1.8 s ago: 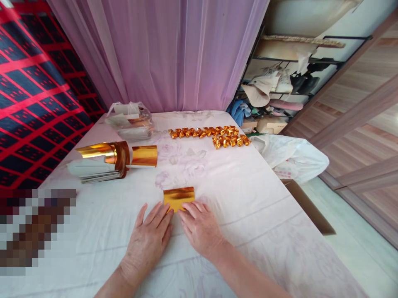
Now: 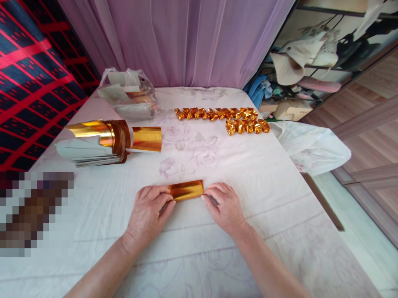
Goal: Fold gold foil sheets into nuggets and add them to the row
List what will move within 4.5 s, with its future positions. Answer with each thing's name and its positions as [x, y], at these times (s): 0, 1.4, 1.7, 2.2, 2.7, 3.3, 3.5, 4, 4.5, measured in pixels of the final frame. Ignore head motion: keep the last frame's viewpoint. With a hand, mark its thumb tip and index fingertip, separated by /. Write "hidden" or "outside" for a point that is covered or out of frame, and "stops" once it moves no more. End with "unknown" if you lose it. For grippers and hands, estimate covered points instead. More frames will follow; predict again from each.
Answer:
right hand: [205, 194]/[203, 196] [204, 193]/[206, 198] [204, 193]/[206, 198] [204, 193]/[206, 198] [205, 193]/[205, 194] [204, 194]/[200, 195] [204, 195]/[200, 194] [191, 197]/[200, 195] [205, 193]/[202, 196]

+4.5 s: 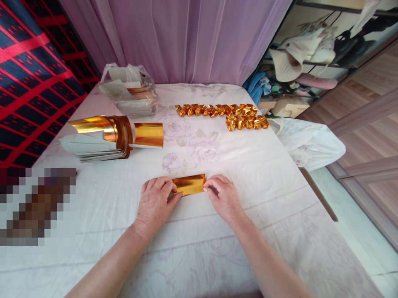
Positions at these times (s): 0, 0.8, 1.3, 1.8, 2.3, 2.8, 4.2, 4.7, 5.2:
left hand: [177, 192]/[175, 193] [176, 191]/[174, 192] [191, 206]/[192, 193] [185, 206]/[186, 194] [176, 208]/[178, 197] [176, 208]/[181, 197] [178, 210]/[182, 197] [189, 204]/[189, 190] [175, 209]/[175, 200]
right hand: [207, 187]/[204, 189] [198, 186]/[196, 189] [198, 186]/[198, 188] [198, 186]/[198, 187] [200, 186]/[199, 188] [186, 208]/[181, 192] [197, 207]/[198, 186] stops

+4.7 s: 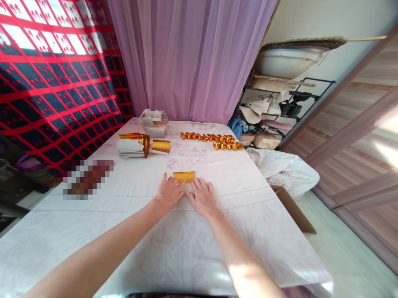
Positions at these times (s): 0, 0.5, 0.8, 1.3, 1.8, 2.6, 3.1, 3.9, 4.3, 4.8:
gold foil sheet: [184, 176] [184, 177] [184, 177] [185, 178] [185, 178] [185, 183] [186, 184] [186, 185] [186, 184] [185, 181]
left hand: [183, 191]/[184, 182] [173, 191]/[174, 187] [172, 186]/[175, 181] [175, 182]/[174, 176] [172, 182]/[174, 184] [173, 178]/[172, 181] [182, 189]/[186, 185] [186, 201]/[186, 190] [182, 197]/[185, 191] [180, 191]/[183, 186]
right hand: [187, 192]/[190, 181] [188, 192]/[190, 181] [190, 192]/[189, 182] [202, 183]/[196, 176] [199, 181]/[196, 180] [197, 177]/[196, 182] [197, 181]/[197, 184] [196, 184]/[193, 184] [199, 187]/[194, 187] [196, 188]/[194, 190]

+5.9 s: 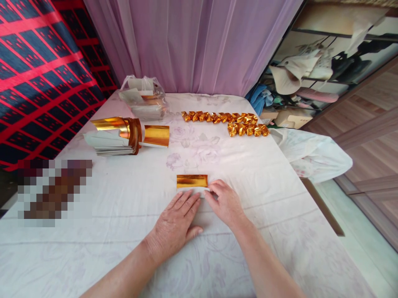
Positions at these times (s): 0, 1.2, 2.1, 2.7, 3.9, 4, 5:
right hand: [206, 190]/[208, 196] [205, 190]/[208, 195] [205, 189]/[208, 195] [205, 189]/[208, 194] [207, 188]/[208, 186] [209, 188]/[208, 189] [204, 193]/[206, 193]

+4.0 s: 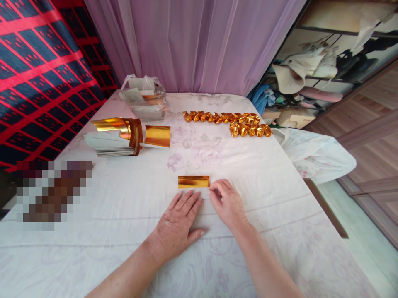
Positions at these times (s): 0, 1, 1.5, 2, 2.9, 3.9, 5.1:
left hand: [205, 232]/[204, 201] [204, 231]/[204, 199] [204, 231]/[203, 200] [204, 230]/[203, 200] [197, 226]/[197, 201] [181, 224]/[181, 201] [183, 221]/[184, 200]
right hand: [211, 190]/[210, 190] [206, 194]/[208, 194] [211, 196]/[209, 196] [208, 194]/[209, 195] [208, 195]/[208, 197] [208, 195]/[209, 197] [194, 209]/[189, 201]

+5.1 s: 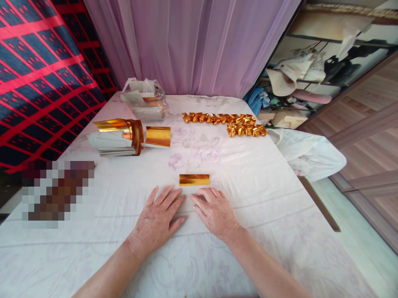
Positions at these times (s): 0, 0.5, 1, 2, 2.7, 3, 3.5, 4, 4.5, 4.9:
gold foil sheet: [194, 184] [194, 184] [194, 182] [195, 184] [194, 184] [194, 184] [195, 185] [195, 186] [196, 192] [196, 192]
left hand: [184, 217]/[185, 197] [185, 218]/[186, 197] [202, 223]/[200, 197] [183, 198]/[183, 184] [182, 196]/[184, 186] [182, 195]/[184, 189] [180, 196]/[183, 194] [180, 197]/[184, 190] [184, 197]/[186, 191] [183, 201]/[185, 190]
right hand: [195, 206]/[190, 198] [213, 203]/[208, 196] [214, 204]/[209, 196] [213, 189]/[209, 181] [210, 192]/[207, 183] [209, 192]/[206, 184] [210, 193]/[206, 183] [211, 197]/[208, 198] [210, 200]/[209, 206] [212, 192]/[211, 186]

